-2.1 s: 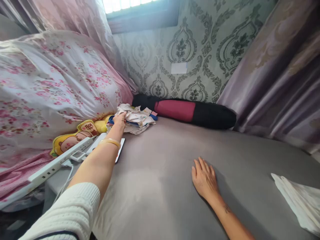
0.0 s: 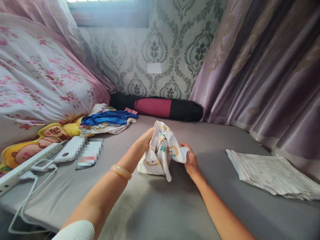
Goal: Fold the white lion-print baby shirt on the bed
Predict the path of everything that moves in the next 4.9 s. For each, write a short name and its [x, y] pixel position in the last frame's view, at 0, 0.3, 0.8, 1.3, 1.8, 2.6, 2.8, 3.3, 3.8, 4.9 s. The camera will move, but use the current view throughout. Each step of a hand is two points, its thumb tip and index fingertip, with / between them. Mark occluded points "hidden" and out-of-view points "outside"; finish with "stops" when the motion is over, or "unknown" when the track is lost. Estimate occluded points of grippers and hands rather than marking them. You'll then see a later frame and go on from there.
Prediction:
white lion-print baby shirt: [160, 151] [162, 156] [167, 158] [167, 159] [166, 164] [166, 162] [168, 162] [171, 164] [183, 195] [174, 125]
right hand: [183, 150]/[180, 144] [199, 149]/[197, 145] [212, 155]/[209, 160] [196, 149]/[193, 145] [174, 146]/[171, 140] [179, 143]/[179, 146] [179, 141]/[180, 147] [187, 146]/[187, 150] [218, 181]/[212, 171] [202, 105]/[200, 107]

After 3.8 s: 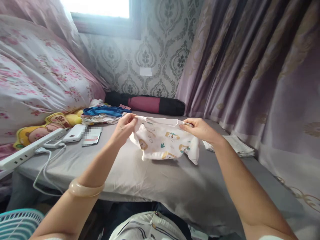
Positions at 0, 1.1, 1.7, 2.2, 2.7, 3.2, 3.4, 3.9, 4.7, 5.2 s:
white lion-print baby shirt: [163, 139] [157, 99] [158, 106] [162, 122] [159, 108] [159, 113] [160, 113] [156, 110] [156, 138] [157, 142]
left hand: [140, 118]/[139, 120] [143, 91]/[142, 93] [146, 91]/[145, 92] unknown
right hand: [179, 126]/[180, 129] [177, 95]/[176, 97] [181, 94]/[181, 97] [179, 107]/[181, 109] [178, 105]/[177, 108] [178, 100]/[179, 103] [178, 99]/[179, 102] [181, 102]/[182, 102] [170, 123]/[171, 123] [169, 127]/[170, 127]

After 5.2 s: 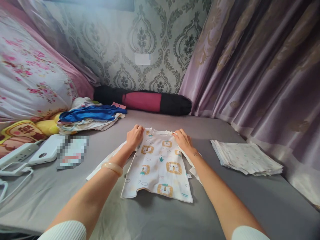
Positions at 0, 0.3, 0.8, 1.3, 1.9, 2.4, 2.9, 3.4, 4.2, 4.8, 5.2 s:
white lion-print baby shirt: [159, 161] [160, 158] [159, 150] [160, 149] [160, 149] [160, 149] [160, 149] [161, 149] [160, 148] [158, 150] [158, 149]
left hand: [144, 129]/[143, 131] [144, 128]/[143, 130] [146, 123]/[144, 125] [151, 127]/[151, 127] [157, 134]/[154, 128] [158, 134]/[154, 128] [157, 134]/[153, 128] [163, 137]/[163, 136] [176, 139]/[176, 134] [179, 141]/[179, 135] [179, 142]/[177, 136]
right hand: [174, 135]/[174, 134] [173, 134]/[173, 134] [172, 129]/[172, 130] [170, 129]/[168, 127] [169, 128]/[166, 127] [170, 129]/[169, 127] [191, 141]/[189, 144] [195, 151]/[198, 158] [195, 143]/[199, 145] [206, 137]/[203, 135] [199, 137]/[195, 135]

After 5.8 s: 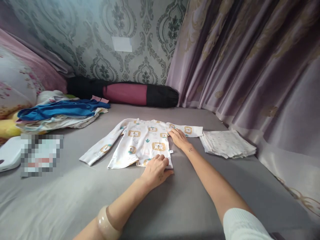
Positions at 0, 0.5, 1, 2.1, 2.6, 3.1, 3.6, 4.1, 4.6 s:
left hand: [172, 173]/[167, 168] [168, 163]/[168, 167] [168, 160]/[169, 162] [170, 160]/[171, 150] [170, 160]/[171, 151] [171, 166]/[172, 157] [128, 148]/[131, 150] [95, 151]/[92, 149] [95, 152]/[92, 150]
right hand: [172, 135]/[169, 136] [172, 133]/[169, 135] [170, 128]/[166, 125] [169, 123]/[167, 122] [173, 129]/[173, 126] [178, 130]/[179, 126] [141, 136]/[141, 130] [147, 125]/[154, 121] [141, 129]/[146, 124]

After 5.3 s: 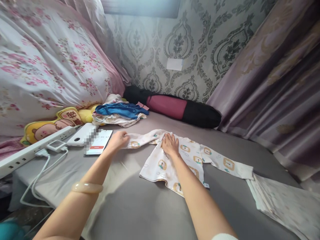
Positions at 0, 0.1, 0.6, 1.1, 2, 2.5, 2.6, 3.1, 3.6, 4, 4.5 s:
left hand: [128, 137]/[128, 138] [127, 131]/[128, 131] [129, 118]/[130, 117] [131, 119]/[132, 118] [151, 142]/[151, 143] [151, 142]/[153, 139] [150, 142]/[153, 138] [151, 142]/[152, 134] [152, 138]/[150, 139] [156, 145]/[154, 146] [157, 143]/[154, 144]
right hand: [164, 138]/[165, 134] [165, 139]/[165, 134] [165, 139]/[165, 134] [164, 139]/[165, 134] [163, 141]/[165, 135] [138, 177]/[138, 174] [138, 177]/[138, 177] [143, 163]/[138, 163] [175, 165]/[172, 168] [200, 167]/[200, 170] [201, 167]/[200, 166]

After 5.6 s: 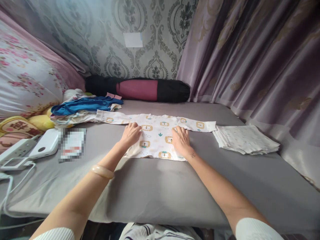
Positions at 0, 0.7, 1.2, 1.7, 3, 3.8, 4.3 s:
left hand: [140, 132]/[141, 130] [129, 151]/[129, 146] [131, 149]/[131, 149] [164, 146]/[163, 136] [162, 142]/[155, 133] [154, 136]/[146, 128] [154, 136]/[145, 129]
right hand: [175, 135]/[172, 132] [181, 154]/[187, 159] [182, 152]/[188, 156] [161, 133]/[162, 129] [169, 116]/[167, 115] [151, 114]/[149, 115] [153, 117]/[149, 114]

